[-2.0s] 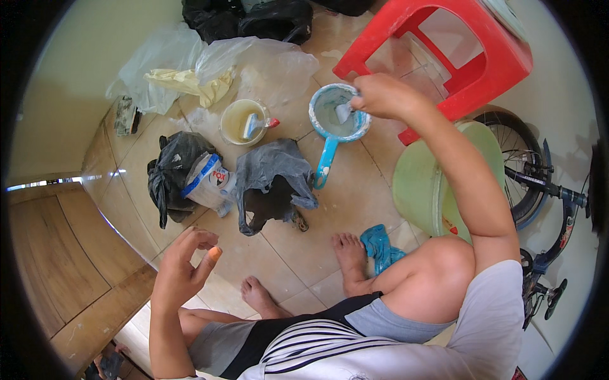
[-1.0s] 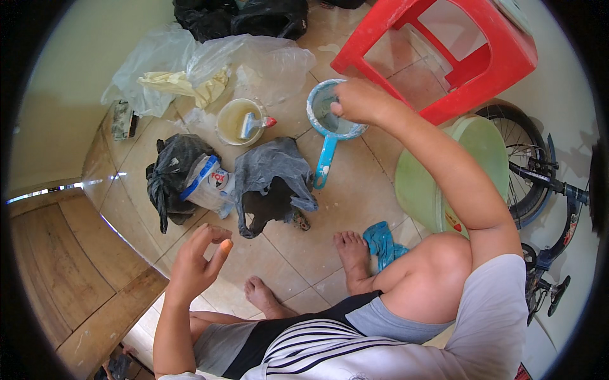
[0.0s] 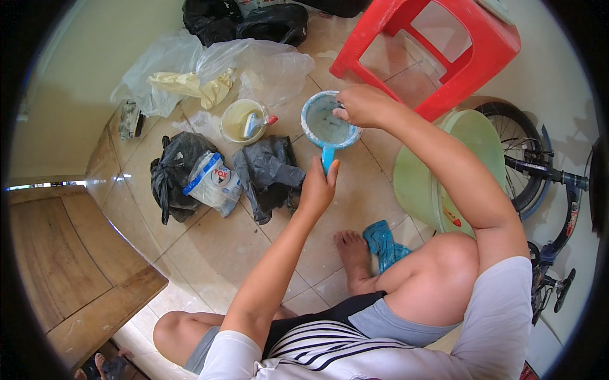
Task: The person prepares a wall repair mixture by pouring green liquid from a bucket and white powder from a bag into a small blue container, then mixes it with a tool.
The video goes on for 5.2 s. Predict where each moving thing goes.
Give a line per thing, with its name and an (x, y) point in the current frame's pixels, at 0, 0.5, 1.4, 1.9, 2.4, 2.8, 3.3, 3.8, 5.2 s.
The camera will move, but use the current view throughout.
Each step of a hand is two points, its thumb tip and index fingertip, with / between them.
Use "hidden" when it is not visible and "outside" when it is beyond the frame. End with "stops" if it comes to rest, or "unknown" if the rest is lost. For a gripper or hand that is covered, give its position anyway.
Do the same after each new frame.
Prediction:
blue plastic dipper with handle: (331, 122) (331, 131) (330, 135) (331, 135) (328, 136) (329, 136) (332, 135) (328, 137) (328, 141)
metal putty knife with dark handle: (341, 109) (339, 124) (338, 134) (342, 136) (336, 138) (332, 141) (342, 131) (347, 129) (348, 135)
left hand: (338, 163)/(324, 165) (333, 175)/(322, 171) (334, 179)/(322, 172) (332, 179)/(321, 174) (331, 180)/(321, 174) (332, 180)/(322, 173) (334, 179)/(324, 175) (333, 181)/(324, 175) (318, 184)/(311, 179)
right hand: (335, 114)/(346, 110) (335, 132)/(347, 126) (335, 137)/(346, 134) (336, 141)/(349, 138) (333, 141)/(346, 138) (329, 147)/(338, 140) (339, 138)/(349, 132) (342, 136)/(354, 133) (403, 178)/(412, 147)

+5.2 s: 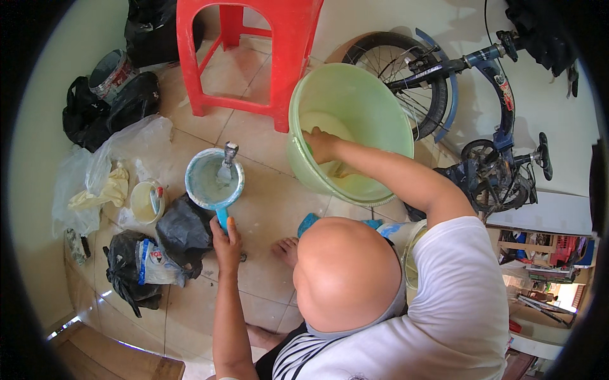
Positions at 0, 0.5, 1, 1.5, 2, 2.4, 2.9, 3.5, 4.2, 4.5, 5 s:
blue plastic dipper with handle: (214, 180) (216, 179) (222, 173) stops
metal putty knife with dark handle: (227, 162) (227, 162) (227, 162) (227, 162) (227, 162) (227, 162) (227, 162) (227, 162) (227, 162) (237, 171) (219, 172)
small green plastic cup: hidden (319, 139) (336, 109) (226, 172) (223, 175) (222, 175) (225, 166) (347, 113) hidden hidden hidden
left hand: (230, 219)/(225, 218) (233, 217)/(228, 216) (241, 212)/(234, 213) stops
right hand: (304, 167)/(299, 134) (326, 156)/(323, 140) (348, 134)/(355, 113) (251, 192)/(237, 163) (239, 191)/(227, 167) (238, 192)/(226, 168) (238, 182)/(232, 152) (346, 122)/(353, 106) (239, 132)/(244, 110) (240, 175)/(244, 157) (225, 179)/(226, 174)

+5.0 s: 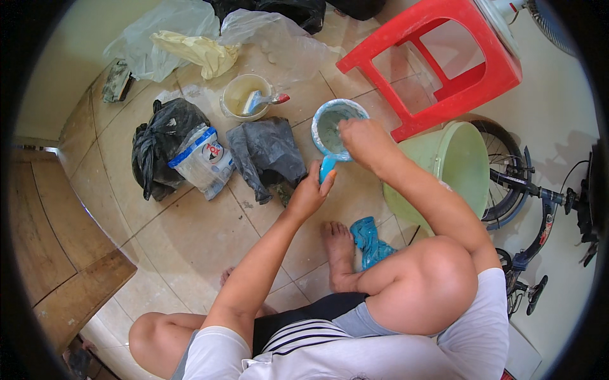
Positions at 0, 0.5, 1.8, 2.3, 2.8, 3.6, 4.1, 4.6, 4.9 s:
metal putty knife with dark handle: (343, 128) (339, 137) (344, 152) (345, 137) (349, 137) (357, 135) (350, 132) (346, 137) (352, 131)
right hand: (348, 138)/(350, 135) (351, 148)/(350, 145) (356, 146)/(355, 157) (351, 148)/(351, 139) (358, 149)/(357, 139) (353, 139)/(360, 141) (348, 135)/(355, 139) (346, 139)/(353, 143) (350, 137)/(358, 140)

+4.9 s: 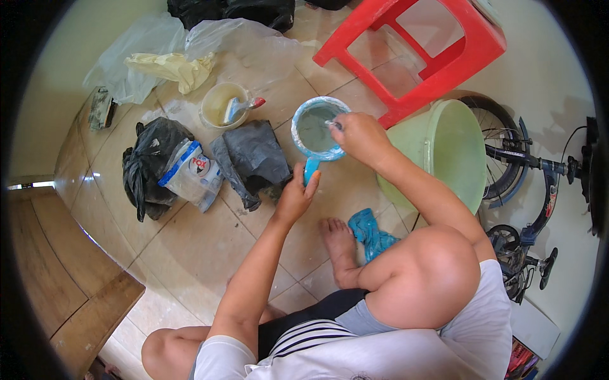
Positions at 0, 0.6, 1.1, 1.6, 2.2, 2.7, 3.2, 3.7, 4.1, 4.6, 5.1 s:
metal putty knife with dark handle: (334, 124) (324, 138) (325, 137) (324, 135) (340, 133) (340, 132) (342, 126) (332, 120) (333, 123) (334, 126) (334, 129)
right hand: (333, 131)/(342, 133) (336, 146)/(335, 139) (340, 149)/(331, 140) (337, 147)/(331, 139) (340, 134)/(346, 136) (336, 135)/(343, 133) (339, 131)/(346, 130) (340, 133)/(339, 128) (344, 136)/(337, 127) stops

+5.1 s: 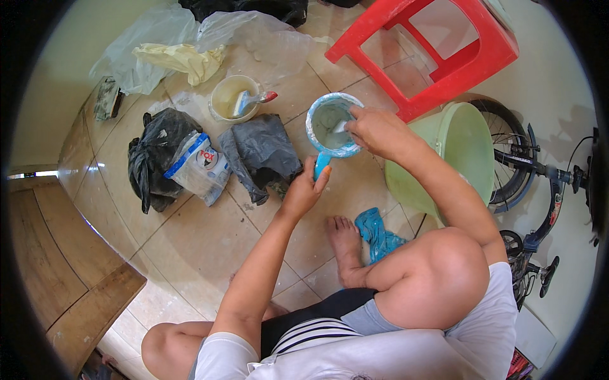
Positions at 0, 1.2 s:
metal putty knife with dark handle: (345, 126) (331, 127)
right hand: (355, 135)/(350, 128) (346, 142)/(340, 134)

